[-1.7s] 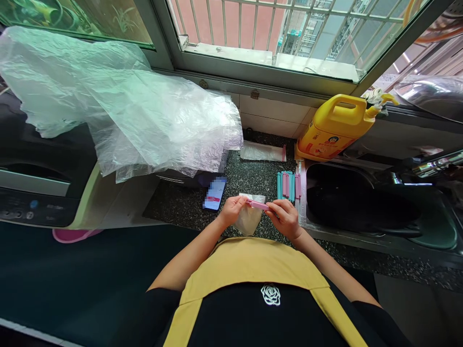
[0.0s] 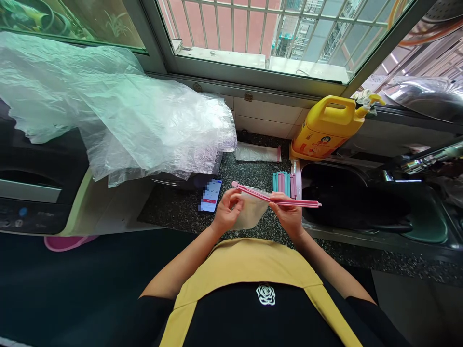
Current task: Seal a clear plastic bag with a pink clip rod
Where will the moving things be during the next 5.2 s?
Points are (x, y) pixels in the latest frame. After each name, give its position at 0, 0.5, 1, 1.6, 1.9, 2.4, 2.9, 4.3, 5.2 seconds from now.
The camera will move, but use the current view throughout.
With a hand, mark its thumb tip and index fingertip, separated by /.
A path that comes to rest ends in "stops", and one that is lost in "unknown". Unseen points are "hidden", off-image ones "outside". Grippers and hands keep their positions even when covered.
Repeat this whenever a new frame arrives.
pink sealing clip: (275, 200) (291, 194) (276, 199) (273, 200) (272, 199) (272, 200) (263, 201) (259, 196) (263, 195)
small clear plastic bag: (250, 208) (249, 207) (252, 210) (251, 211) (251, 211) (251, 211) (253, 212) (252, 209) (261, 203)
left hand: (245, 202)/(243, 190) (248, 197)/(244, 200) (252, 197)/(251, 200) (250, 194)/(249, 197) (250, 195)/(248, 197) (250, 195)/(249, 197) (251, 198)/(250, 200) (241, 202)/(245, 196) (256, 197)/(252, 196)
right hand: (270, 202)/(269, 199) (282, 195)/(282, 192) (272, 201)/(270, 199) (270, 202)/(269, 201) (274, 203)/(272, 196) (276, 205)/(275, 200) (272, 205)/(270, 200) (268, 201)/(268, 199) (274, 201)/(273, 198)

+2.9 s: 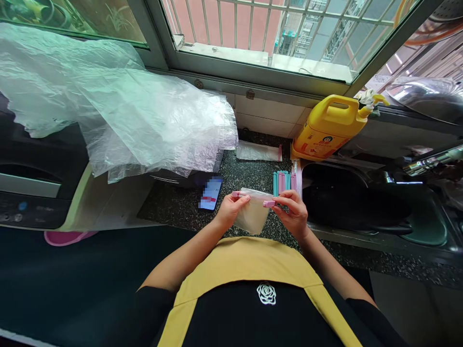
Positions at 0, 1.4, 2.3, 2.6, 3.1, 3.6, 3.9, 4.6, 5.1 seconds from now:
small clear plastic bag: (253, 211) (252, 208) (262, 202) (260, 202) stops
left hand: (251, 197)/(250, 199) (242, 201)/(245, 194) (256, 195)/(252, 194) (254, 195)/(251, 197) (257, 199)/(254, 202) (257, 199)/(253, 202) (258, 198)/(254, 202) (257, 199)/(254, 202) (260, 202)/(257, 192)
right hand: (272, 205)/(271, 199) (268, 200)/(269, 198) (274, 200)/(274, 197) (271, 201)/(271, 194) (262, 204)/(265, 206) (262, 203)/(265, 206) (262, 203)/(265, 206) (263, 203)/(265, 205) (265, 200)/(267, 201)

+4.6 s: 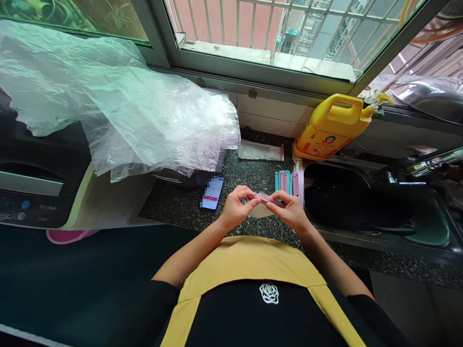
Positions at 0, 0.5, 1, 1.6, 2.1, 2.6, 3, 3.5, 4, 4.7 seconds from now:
pink sealing clip: (265, 200) (266, 195) (277, 182) (269, 181) (265, 166) (261, 165) (269, 168) (275, 164) (279, 159) (277, 155)
small clear plastic bag: (261, 207) (262, 205) (269, 197) (263, 190) (261, 180) (256, 181) (258, 180) (261, 178) (265, 170) (265, 157)
left hand: (260, 199)/(257, 202) (263, 202)/(259, 192) (259, 205)/(251, 211) (260, 194)/(259, 180) (259, 168)/(253, 171) (254, 165)/(250, 169) (261, 170)/(257, 170) (267, 172)/(266, 165) (254, 165)/(253, 167) (257, 146)/(258, 147)
right hand: (265, 203)/(267, 205) (268, 200)/(270, 201) (278, 186)/(280, 185) (268, 186)/(271, 185) (264, 197)/(269, 195) (262, 197)/(267, 205) (282, 177)/(280, 166) (279, 171)/(278, 171) (280, 164)/(281, 168) (275, 157)/(276, 161)

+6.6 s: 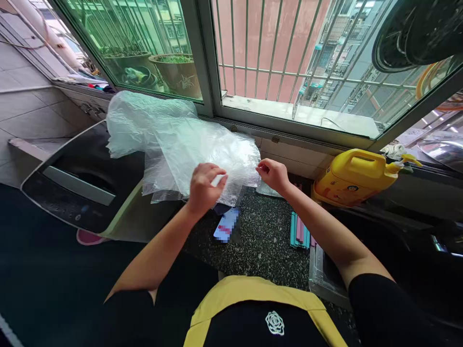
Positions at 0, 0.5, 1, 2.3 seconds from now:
long clear plastic bag: (221, 154) (221, 154) (217, 157) (347, 220)
left hand: (227, 175)/(227, 176) (219, 178)/(215, 172) (214, 178)/(215, 173) (269, 195)/(267, 202)
right hand: (258, 168)/(257, 168) (245, 164)/(243, 165) (248, 158)/(247, 162) outside

